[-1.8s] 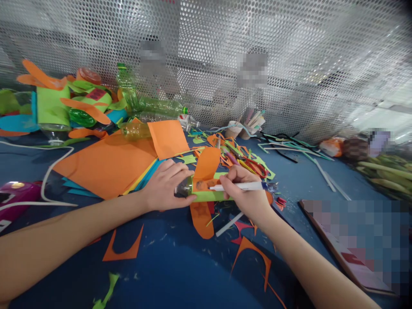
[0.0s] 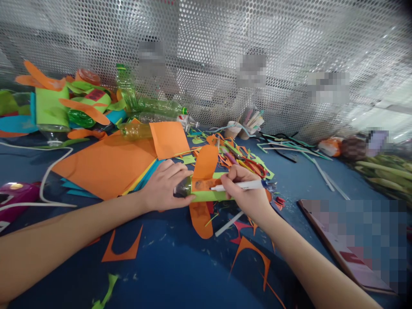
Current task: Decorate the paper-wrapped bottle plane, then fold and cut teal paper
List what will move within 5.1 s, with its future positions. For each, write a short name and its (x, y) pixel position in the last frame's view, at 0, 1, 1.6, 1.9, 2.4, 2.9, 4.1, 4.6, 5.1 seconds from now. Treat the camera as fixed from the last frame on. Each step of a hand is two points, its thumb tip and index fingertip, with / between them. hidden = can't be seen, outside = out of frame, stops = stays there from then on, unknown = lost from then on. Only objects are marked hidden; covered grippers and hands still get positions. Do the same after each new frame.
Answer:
white marker with blue cap: (238, 185) (241, 182) (243, 183) (243, 182) (242, 183) (241, 184) (241, 184) (252, 186) (243, 181)

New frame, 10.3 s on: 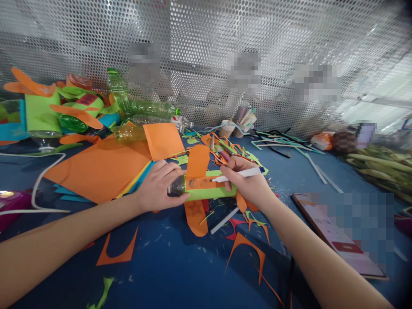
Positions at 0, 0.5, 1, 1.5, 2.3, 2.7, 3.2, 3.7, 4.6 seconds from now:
right hand: (219, 167)/(232, 175) (222, 167)/(234, 174) (224, 166)/(235, 174) (225, 165)/(237, 173) (225, 166)/(237, 174) (226, 162)/(236, 174) (218, 167)/(229, 175) stops

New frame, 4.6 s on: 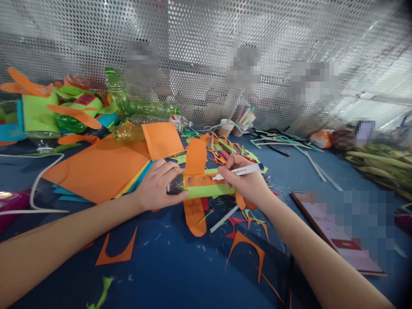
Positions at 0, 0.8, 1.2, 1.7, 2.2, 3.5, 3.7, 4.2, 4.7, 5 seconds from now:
white marker with blue cap: (238, 172) (240, 171) (238, 173) (241, 170) (239, 171) (256, 166) (246, 169) stops
right hand: (217, 168)/(229, 172) (218, 169)/(230, 172) (218, 170)/(229, 173) (220, 167)/(232, 171) (220, 169)/(232, 172) (233, 153)/(248, 169) (225, 159)/(239, 169) stops

